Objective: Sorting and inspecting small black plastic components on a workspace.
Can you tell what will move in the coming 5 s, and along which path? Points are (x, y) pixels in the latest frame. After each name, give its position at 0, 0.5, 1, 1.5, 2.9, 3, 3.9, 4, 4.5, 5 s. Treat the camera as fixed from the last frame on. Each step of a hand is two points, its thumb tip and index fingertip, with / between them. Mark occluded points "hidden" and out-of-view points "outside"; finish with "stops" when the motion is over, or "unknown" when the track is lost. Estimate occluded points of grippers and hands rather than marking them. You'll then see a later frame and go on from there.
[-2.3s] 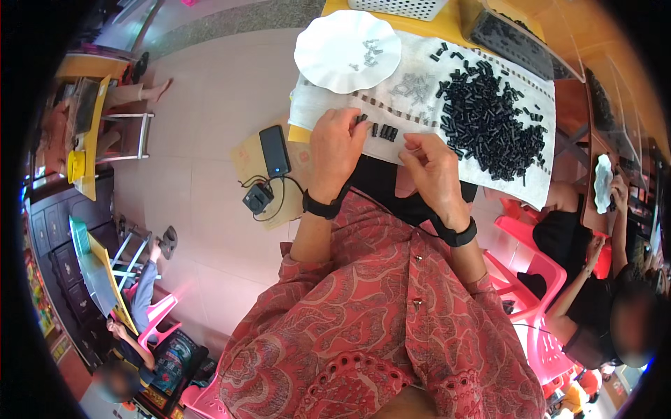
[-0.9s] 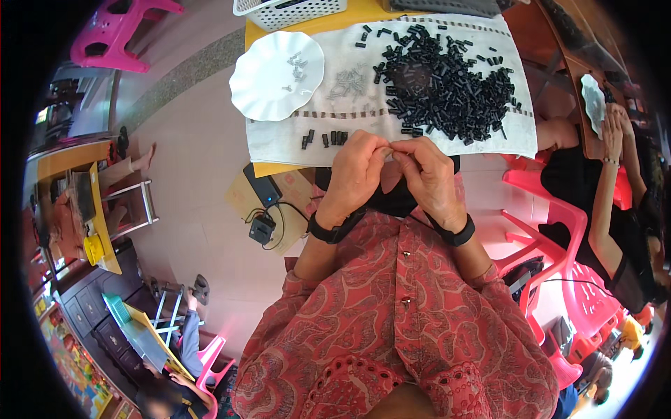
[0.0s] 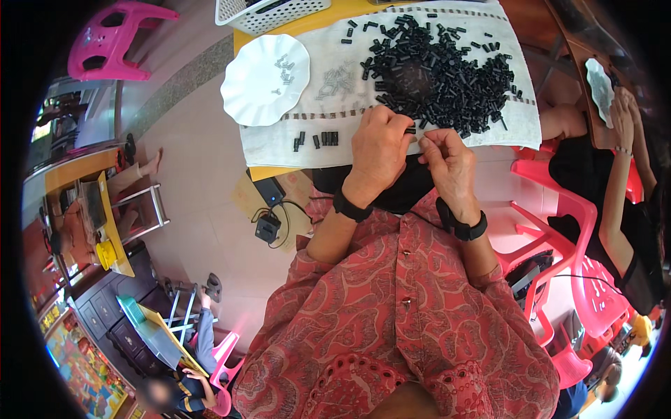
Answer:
small black plastic piece: (410, 130) (408, 123) (408, 126) (402, 129) (389, 135) (388, 138) (379, 134) stops
left hand: (409, 135)/(410, 126) (404, 128)/(402, 120) (399, 135)/(400, 122) (396, 134)/(401, 122) (379, 136)/(387, 123) (377, 137)/(385, 126) (365, 134)/(375, 125) stops
right hand: (426, 140)/(427, 138) (425, 139)/(426, 137) (417, 133)/(418, 126) (414, 130)/(411, 125) (395, 143)/(398, 140) (394, 146)/(398, 143) outside (581, 418)/outside (572, 414)/outside outside

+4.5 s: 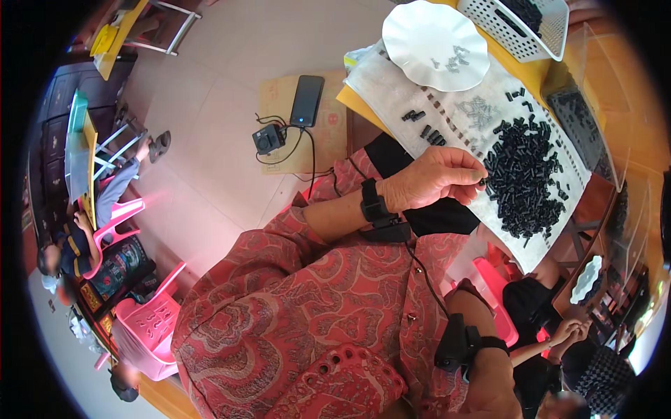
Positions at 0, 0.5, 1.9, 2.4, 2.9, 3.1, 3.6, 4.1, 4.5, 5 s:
small black plastic piece: (482, 181) (478, 181) (479, 193) (475, 202) (474, 194) (473, 187) (471, 182) stops
left hand: (477, 173)/(483, 176) (473, 170)/(481, 173) (474, 183)/(483, 187) (474, 194)/(478, 198) (472, 186)/(478, 190) (471, 177)/(476, 182) (467, 172)/(475, 176) stops
right hand: outside outside outside outside outside (452, 400)/(462, 399) (501, 196)/(504, 192) (504, 194)/(508, 192) (495, 190)/(498, 183) (498, 190)/(504, 188)

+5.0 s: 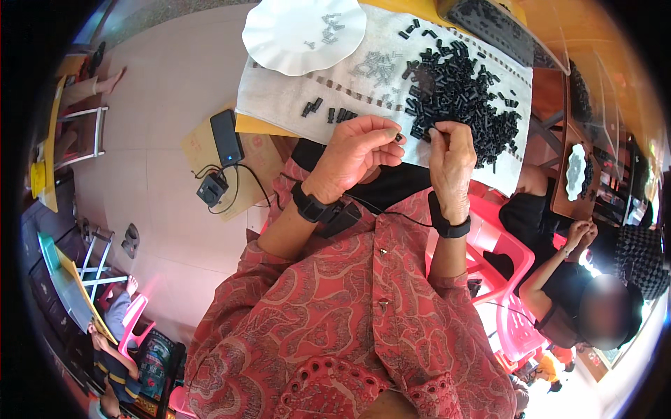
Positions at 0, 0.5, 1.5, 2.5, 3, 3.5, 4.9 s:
small black plastic piece: (431, 129) (425, 130) (410, 139) stops
left hand: (388, 129)/(399, 129) (388, 128)/(399, 125) (390, 128)/(403, 118) (390, 129)/(403, 119) (390, 130)/(403, 121) (389, 131)/(402, 122) (396, 145)/(409, 117)
right hand: (436, 131)/(441, 127) (425, 139)/(432, 120) (401, 147)/(417, 147) (397, 148)/(413, 149) (396, 146)/(410, 151) (394, 146)/(408, 150) (387, 152)/(406, 128)

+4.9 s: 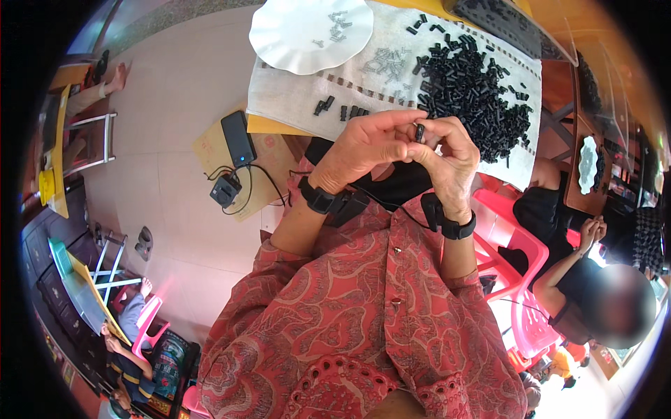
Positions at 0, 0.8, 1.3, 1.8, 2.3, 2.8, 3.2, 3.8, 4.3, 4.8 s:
small black plastic piece: (419, 132) (417, 140) (417, 135) (414, 134) (413, 134) (415, 137) (415, 139) (376, 111) (337, 108) (335, 110)
small black plastic piece: (419, 135) (417, 143) (417, 139) (414, 138) (413, 138) (415, 140) (415, 140) (377, 112) (337, 110) (335, 111)
left hand: (411, 141)/(422, 114) (409, 156)/(420, 129) (409, 131)/(421, 116) (405, 131)/(418, 113) (405, 133)/(417, 111) (410, 160)/(419, 121) (408, 157)/(415, 125) (380, 118)/(381, 102) (346, 112)/(339, 98) (396, 116)/(399, 110)
right hand: (402, 148)/(420, 124) (401, 153)/(418, 140) (401, 151)/(418, 128) (397, 150)/(415, 123) (400, 151)/(414, 120) (402, 151)/(414, 130) (402, 149)/(413, 133) (395, 140)/(398, 118) (406, 140)/(409, 138) (406, 150)/(408, 146)

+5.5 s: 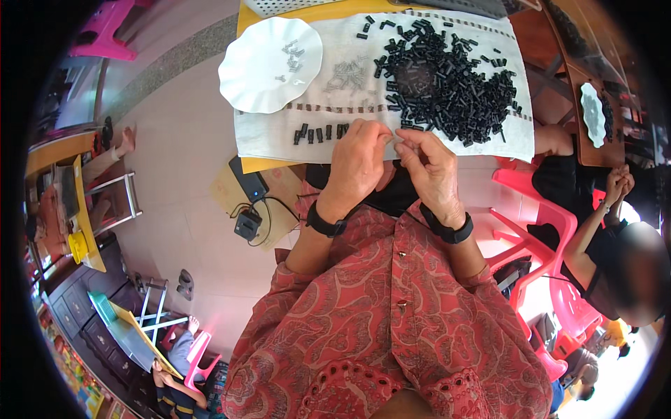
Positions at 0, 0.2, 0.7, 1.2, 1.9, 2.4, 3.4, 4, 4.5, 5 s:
small black plastic piece: hidden hidden (405, 115) (412, 119) (387, 128) (374, 128) (385, 136) (378, 134) (382, 135) (363, 125)
left hand: (383, 135)/(383, 131) (393, 138)/(392, 134) (406, 122)/(404, 112) (407, 121)/(410, 112) (377, 131)/(382, 118) (364, 132)/(372, 115) (377, 137)/(385, 131) (369, 130)/(380, 124) (370, 131)/(382, 125) (350, 123)/(361, 114)
right hand: (400, 148)/(401, 136) (406, 147)/(407, 140) (419, 146)/(424, 144) (420, 145)/(424, 143) (405, 141)/(408, 135) (391, 142)/(392, 134) (397, 143)/(398, 139) (390, 142)/(389, 128) (390, 142)/(391, 137) (444, 120)/(446, 117)

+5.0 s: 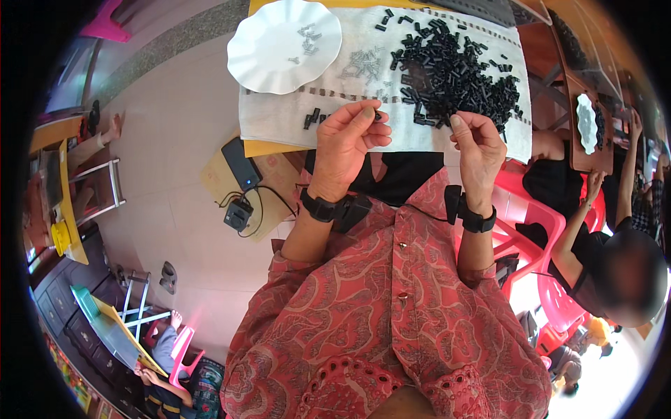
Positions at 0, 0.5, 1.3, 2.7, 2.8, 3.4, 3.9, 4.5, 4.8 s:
small black plastic piece: (377, 115) (361, 107) (367, 109) (381, 115) stops
left hand: (365, 112)/(376, 104) (349, 107)/(359, 95) (357, 110)/(365, 95) (371, 115)/(380, 101) stops
right hand: (456, 118)/(457, 115) (399, 105)/(396, 96) (393, 113)/(398, 112) (434, 114)/(441, 118) (434, 114)/(441, 117) (427, 124)/(431, 122) (430, 110)/(436, 109) (428, 112)/(433, 111) (419, 121)/(422, 119)

